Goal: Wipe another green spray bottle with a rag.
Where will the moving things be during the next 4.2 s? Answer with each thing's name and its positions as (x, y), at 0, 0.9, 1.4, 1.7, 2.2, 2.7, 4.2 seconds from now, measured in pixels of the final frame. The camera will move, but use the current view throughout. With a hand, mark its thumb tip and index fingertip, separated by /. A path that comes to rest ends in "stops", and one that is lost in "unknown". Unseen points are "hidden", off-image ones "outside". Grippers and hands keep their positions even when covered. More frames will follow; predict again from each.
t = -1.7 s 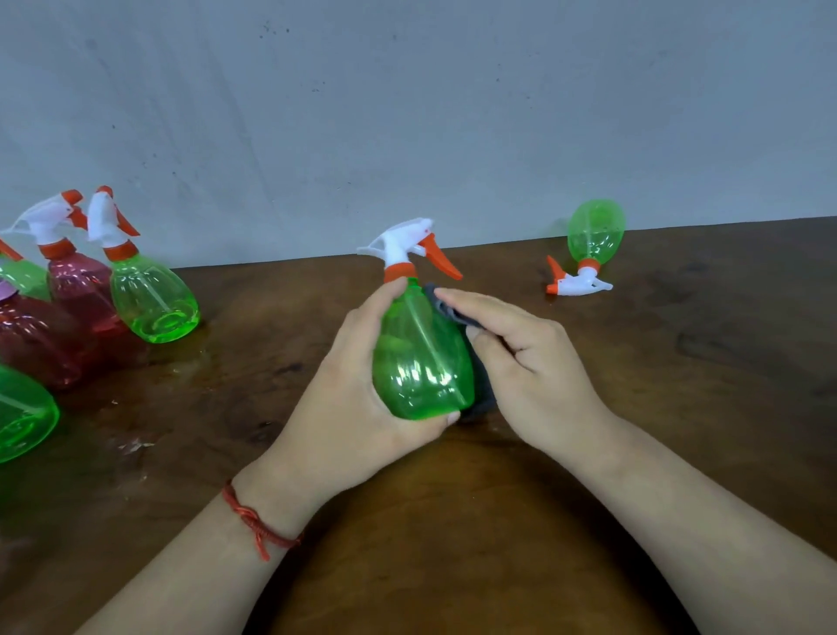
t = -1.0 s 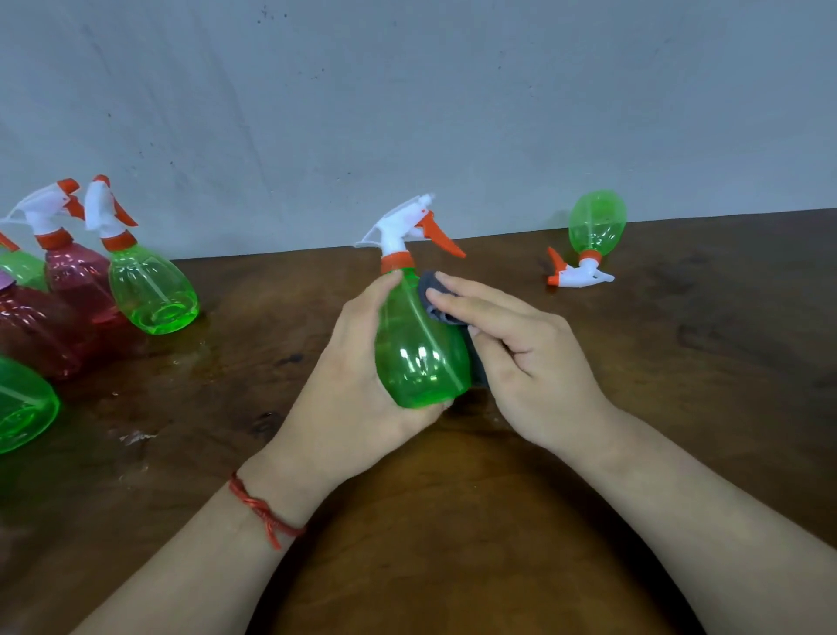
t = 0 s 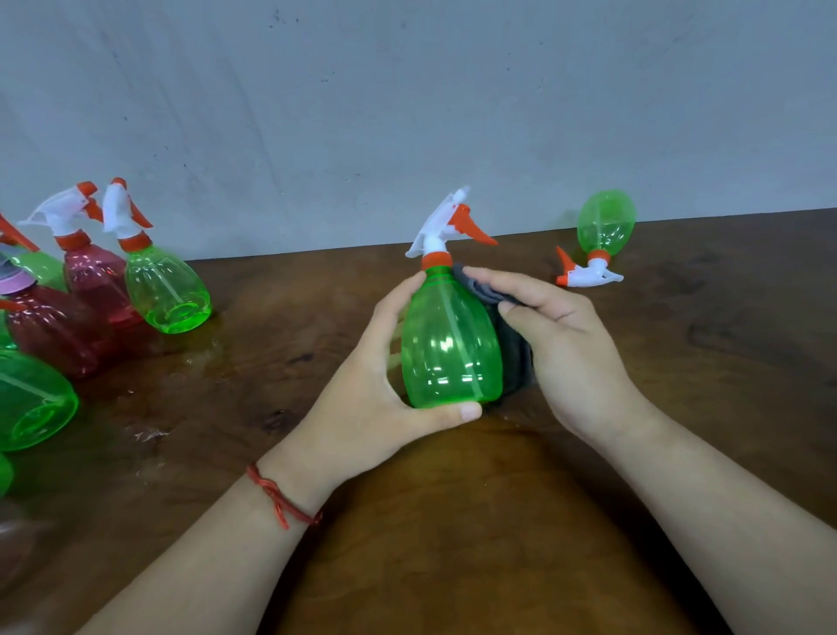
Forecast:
green spray bottle with white nozzle: (449, 321) (414, 323) (441, 322) (419, 318) (430, 318) (442, 330) (376, 304)
dark gray rag: (511, 338) (474, 357) (496, 335) (448, 308) (496, 350) (469, 311) (463, 362)
left hand: (473, 407)/(428, 278) (455, 391)/(403, 275) (468, 403)/(428, 279) (464, 384)/(409, 272) (474, 386)/(418, 274) (475, 404)/(433, 284) (434, 353)/(365, 257)
right hand: (505, 311)/(469, 277) (481, 328)/(436, 299) (494, 314)/(452, 280) (481, 321)/(436, 302) (490, 323)/(452, 286) (492, 322)/(448, 296) (475, 331)/(423, 322)

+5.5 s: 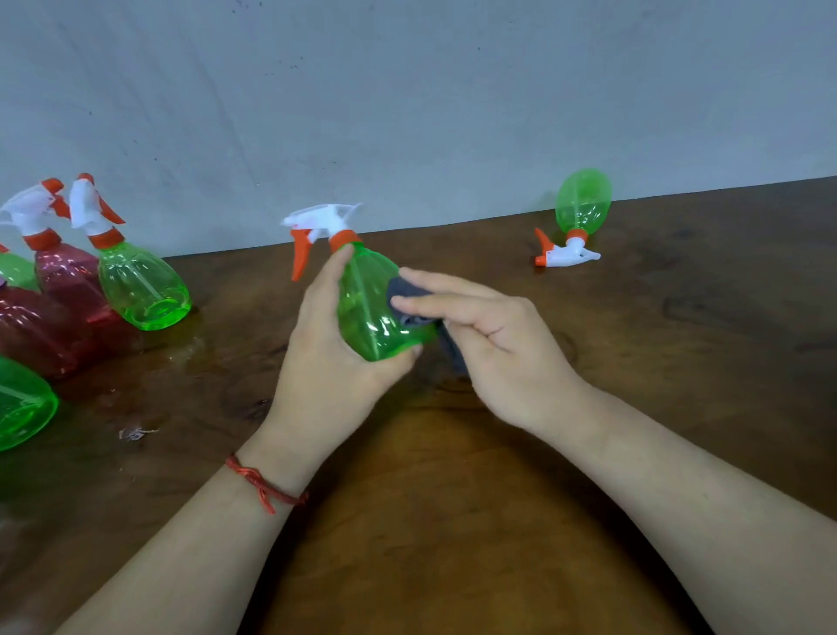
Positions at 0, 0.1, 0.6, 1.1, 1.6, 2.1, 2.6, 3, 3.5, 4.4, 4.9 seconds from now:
green spray bottle with white nozzle: (370, 291) (359, 291) (427, 286) (384, 285) (362, 285) (353, 278) (388, 294) (398, 299) (435, 309) (455, 325) (441, 317)
dark gray rag: (437, 330) (432, 338) (498, 319) (466, 330) (442, 321) (434, 326) (482, 282) (457, 313) (494, 236) (470, 228) (486, 230)
left hand: (418, 346)/(354, 248) (411, 343)/(346, 247) (456, 375)/(393, 250) (430, 348)/(374, 244) (344, 268)/(335, 251) (339, 267)/(321, 246) (420, 310)/(353, 240) (444, 337)/(388, 272) (474, 372)/(413, 264) (484, 388)/(447, 297) (475, 377)/(435, 298)
right hand: (452, 311)/(403, 297) (447, 320)/(396, 306) (475, 286)/(440, 245) (469, 304)/(433, 266) (449, 312)/(435, 285) (437, 316)/(418, 295) (482, 260)/(485, 222) (456, 291)/(453, 256) (499, 248)/(486, 214) (505, 241)/(470, 211) (510, 241)/(482, 207)

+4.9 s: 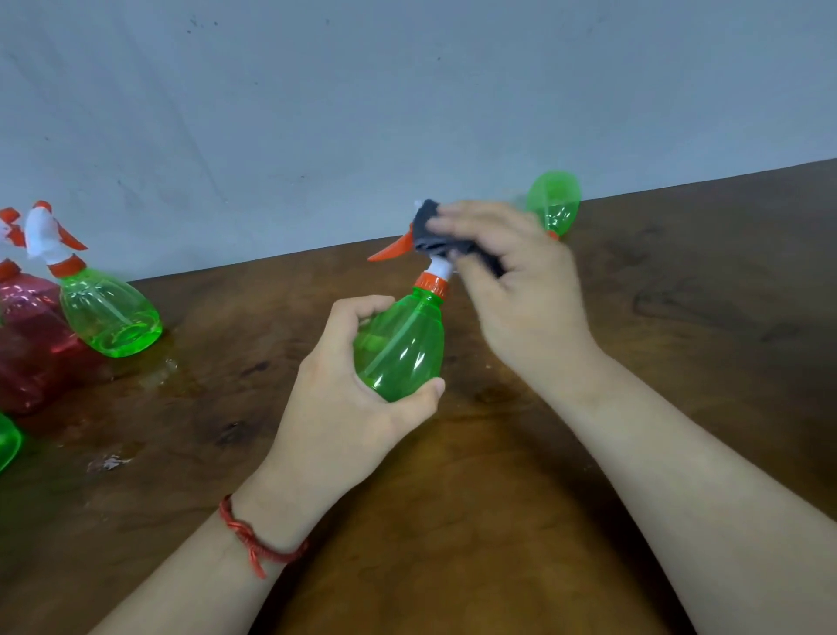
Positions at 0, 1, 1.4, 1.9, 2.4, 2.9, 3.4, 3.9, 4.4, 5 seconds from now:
green spray bottle with white nozzle: (407, 330) (377, 325) (384, 316) (366, 320) (368, 327) (392, 339) (367, 326) (396, 338) (353, 315) (345, 299)
dark gray rag: (447, 241) (457, 299) (444, 342) (432, 344) (449, 298) (395, 273) (420, 295) (401, 249) (431, 308) (422, 362)
left hand: (444, 389)/(399, 311) (412, 367)/(368, 298) (377, 337)/(362, 283) (388, 332)/(352, 283) (390, 346)/(355, 272) (414, 358)/(397, 284) (377, 340)/(353, 271) (422, 356)/(396, 282) (361, 332)/(337, 264) (344, 314)/(322, 276)
right hand: (472, 250)/(441, 219) (476, 265)/(443, 238) (441, 302)/(415, 272) (416, 314)/(411, 267) (453, 267)/(454, 226) (437, 290)/(394, 258) (458, 295)/(411, 281) (443, 287)/(399, 253) (466, 299)/(420, 268) (442, 343)/(382, 289)

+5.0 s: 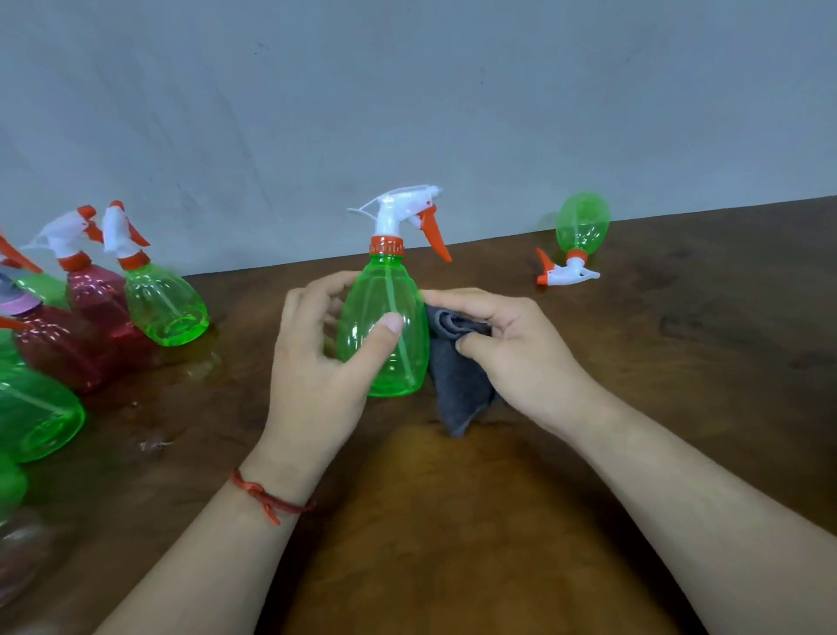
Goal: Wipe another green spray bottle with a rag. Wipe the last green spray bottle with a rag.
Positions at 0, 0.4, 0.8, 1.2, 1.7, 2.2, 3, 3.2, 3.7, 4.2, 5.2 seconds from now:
green spray bottle with white nozzle: (386, 304) (226, 306) (117, 311) (136, 325) (124, 337) stops
green spray bottle with orange nozzle: (581, 234) (581, 234) (581, 234) (581, 234) (581, 234) (581, 234) (581, 234) (555, 234) (467, 280) (421, 294) (439, 329)
dark gray rag: (456, 367) (329, 386) (233, 378) (229, 364) (272, 324) (578, 293) (662, 268) (657, 269) (609, 305) (480, 315) (470, 308)
left hand: (390, 317)/(370, 282) (218, 337)/(154, 286) (112, 347)/(47, 314) (132, 353)/(79, 326) (215, 297)/(191, 269) (521, 233)/(529, 225) (567, 205)/(600, 219) (536, 223)/(569, 209) (487, 286)/(469, 270) (454, 314)/(401, 249) (451, 398)/(435, 280)
right hand: (475, 349)/(422, 296) (303, 337)/(237, 285) (168, 333)/(127, 298) (164, 337)/(132, 313) (248, 295)/(214, 270) (570, 262)/(556, 250) (673, 241)/(667, 228) (667, 242)/(661, 230) (615, 276)/(605, 267) (479, 293)/(464, 276) (489, 311)/(459, 272)

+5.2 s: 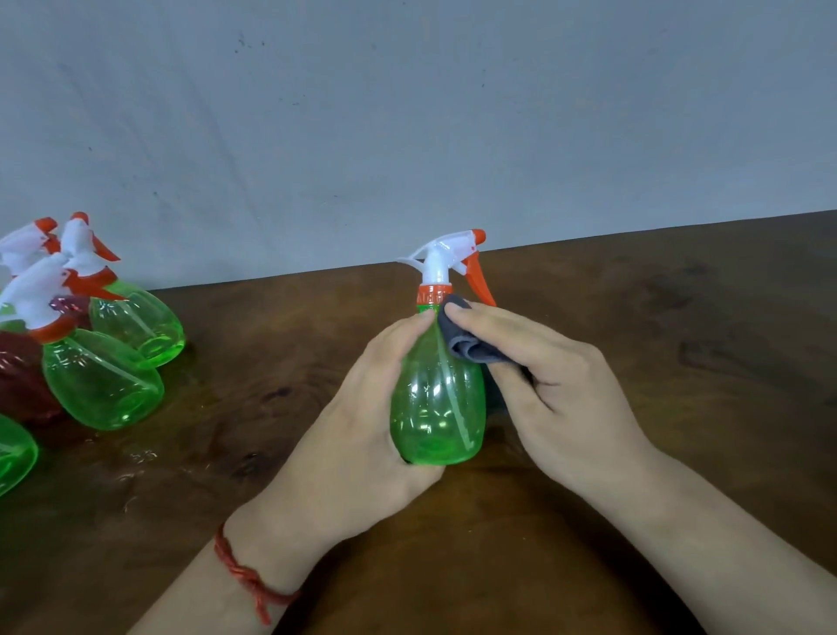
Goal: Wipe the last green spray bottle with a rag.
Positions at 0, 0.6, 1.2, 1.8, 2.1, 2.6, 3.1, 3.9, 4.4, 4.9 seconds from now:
green spray bottle with orange nozzle: (437, 367) (369, 338) (449, 372) (373, 349) (394, 356) (444, 373) (398, 357) (446, 374) (369, 349) (453, 367)
dark gray rag: (473, 346) (447, 394) (510, 382) (435, 397) (451, 387) (504, 381) (456, 389) (500, 379) (439, 402) (517, 376)
left hand: (451, 446)/(433, 314) (442, 399)/(360, 295) (484, 478)/(436, 324) (443, 412)/(370, 307) (454, 427)/(393, 310) (480, 473)/(440, 322) (450, 433)/(391, 304) (480, 471)/(439, 324) (443, 405)/(367, 306) (491, 469)/(438, 317)
right hand: (494, 349)/(461, 305) (477, 388)/(417, 350) (506, 353)/(463, 312) (473, 390)/(410, 368) (482, 383)/(422, 347) (500, 359)/(459, 315) (479, 383)/(427, 353) (504, 359)/(460, 320) (471, 391)/(412, 366) (506, 354)/(467, 309)

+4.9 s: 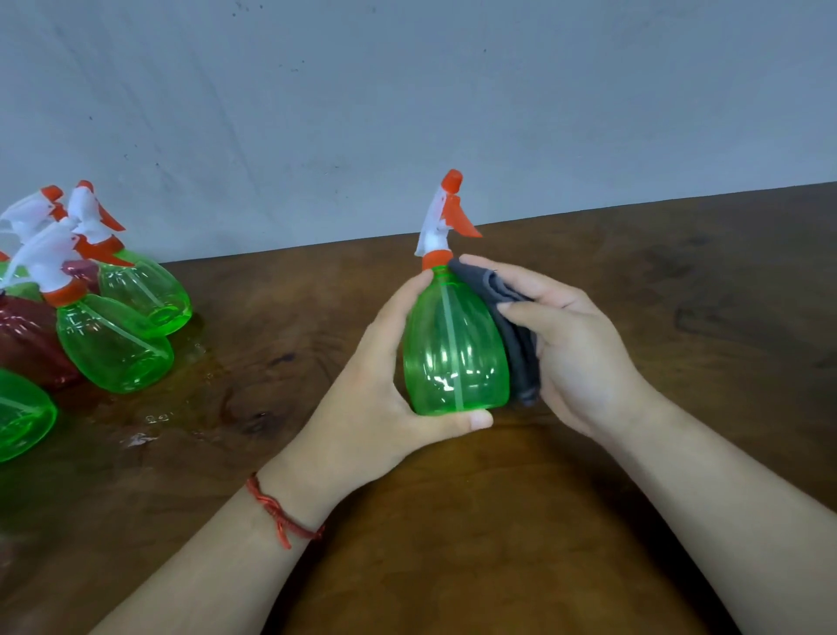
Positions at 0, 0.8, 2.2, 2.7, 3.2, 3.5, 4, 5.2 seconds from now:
green spray bottle with orange nozzle: (451, 323) (416, 321) (459, 319) (383, 294) (384, 308) (387, 305) (402, 309) (474, 356)
dark gray rag: (514, 333) (476, 349) (528, 333) (463, 357) (462, 348) (440, 360) (475, 343) (514, 262)
left hand: (487, 418)/(437, 275) (465, 394)/(406, 269) (486, 412)/(436, 270) (435, 348)/(366, 249) (368, 281)/(358, 260) (386, 289)/(368, 266) (391, 289)/(369, 262) (497, 390)/(483, 307)
right hand: (503, 313)/(465, 268) (478, 325)/(436, 282) (508, 302)/(474, 252) (473, 330)/(440, 281) (469, 336)/(447, 296) (457, 339)/(426, 305) (482, 316)/(464, 281) (530, 256)/(497, 224)

